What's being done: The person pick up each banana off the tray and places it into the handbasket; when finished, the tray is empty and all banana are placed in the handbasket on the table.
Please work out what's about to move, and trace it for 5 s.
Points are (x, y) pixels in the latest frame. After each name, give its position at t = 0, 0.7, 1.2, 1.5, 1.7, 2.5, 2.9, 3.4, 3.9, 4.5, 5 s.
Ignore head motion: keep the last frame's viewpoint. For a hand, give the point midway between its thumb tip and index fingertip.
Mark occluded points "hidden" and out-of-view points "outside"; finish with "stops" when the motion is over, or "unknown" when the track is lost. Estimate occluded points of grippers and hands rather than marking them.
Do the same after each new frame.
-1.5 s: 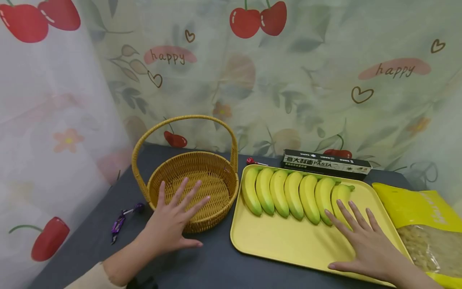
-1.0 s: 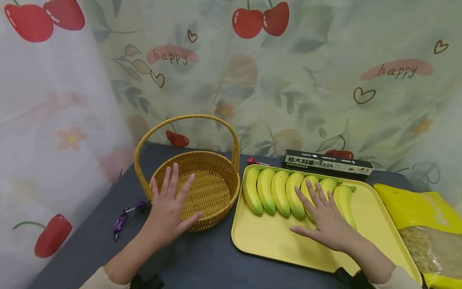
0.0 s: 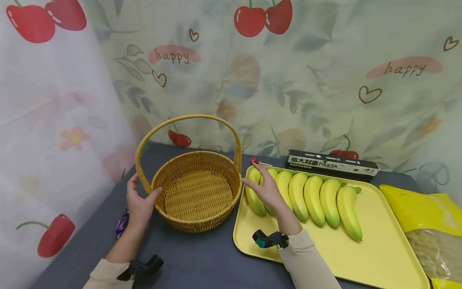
yellow banana: (252, 191) (252, 191) (250, 188) (249, 188) (249, 188) (251, 186) (251, 182) (254, 179) (256, 185) (242, 187) (223, 184)
left hand: (154, 178) (161, 186) stops
right hand: (248, 169) (248, 173) (247, 178) (249, 180) (250, 181) (252, 184) (252, 182) (257, 180) (259, 190) (245, 192) (227, 189)

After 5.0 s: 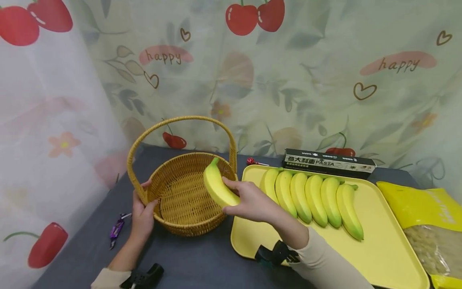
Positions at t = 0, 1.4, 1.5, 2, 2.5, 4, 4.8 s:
yellow banana: (217, 186) (171, 194) (169, 194) (170, 198) (165, 204) stops
right hand: (223, 191) (177, 196) (175, 197) (172, 200) (174, 204) (204, 187) (256, 183)

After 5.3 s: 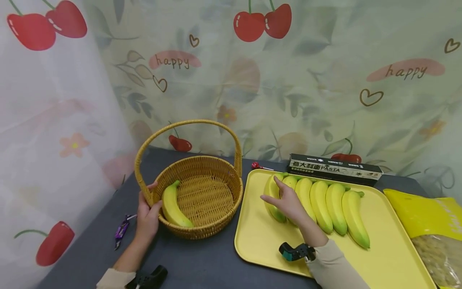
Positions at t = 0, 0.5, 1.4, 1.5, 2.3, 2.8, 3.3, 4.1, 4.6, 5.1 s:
yellow banana: (271, 193) (268, 194) (263, 192) (263, 192) (261, 191) (267, 193) (251, 199) (204, 194) (196, 188) (187, 193)
right hand: (267, 184) (265, 191) (264, 193) (264, 193) (264, 192) (270, 193) (258, 201) (212, 194) (199, 189) (197, 194)

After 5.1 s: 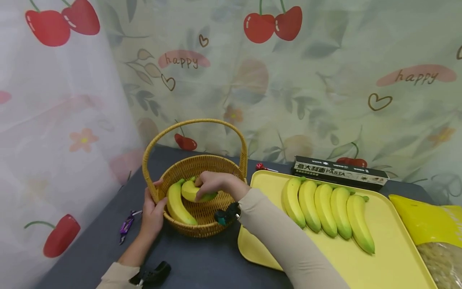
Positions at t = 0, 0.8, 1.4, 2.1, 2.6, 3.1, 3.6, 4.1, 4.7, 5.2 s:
yellow banana: (193, 192) (190, 204) stops
yellow banana: (291, 201) (291, 201) (291, 201) (291, 201) (291, 201) (291, 201) (291, 201) (293, 199) (282, 198) (278, 201)
right hand: (202, 193) (200, 198) (202, 197) (206, 187) (236, 192) (266, 195) (285, 190) (286, 195) (284, 202) (278, 203)

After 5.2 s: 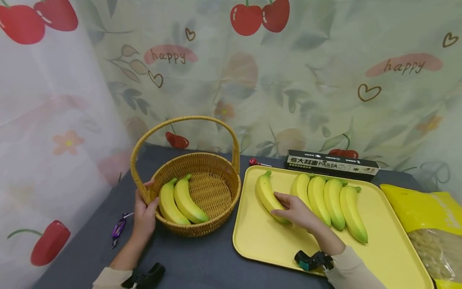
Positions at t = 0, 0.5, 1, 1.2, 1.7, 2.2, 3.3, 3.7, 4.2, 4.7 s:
yellow banana: (267, 197) (265, 195) (264, 195) (264, 195) (265, 187) (260, 192) (207, 183) (199, 184) (196, 186) (197, 190)
right hand: (272, 198) (268, 194) (267, 197) (269, 196) (269, 190) (266, 195) (209, 182) (206, 188) (204, 185) (202, 189)

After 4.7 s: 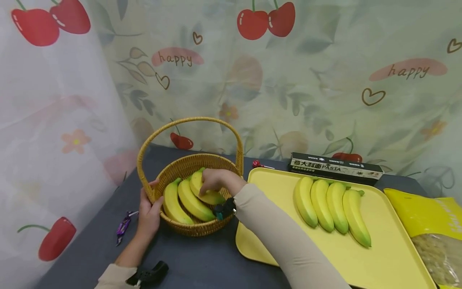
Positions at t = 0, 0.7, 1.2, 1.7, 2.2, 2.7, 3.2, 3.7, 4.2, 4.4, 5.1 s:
yellow banana: (303, 201) (303, 201) (303, 201) (303, 201) (303, 201) (303, 201) (303, 201) (299, 198) (290, 193) stops
right hand: (205, 189) (207, 195) (215, 188) (227, 197) (263, 201) (294, 186) (299, 187) (294, 193) (290, 196) stops

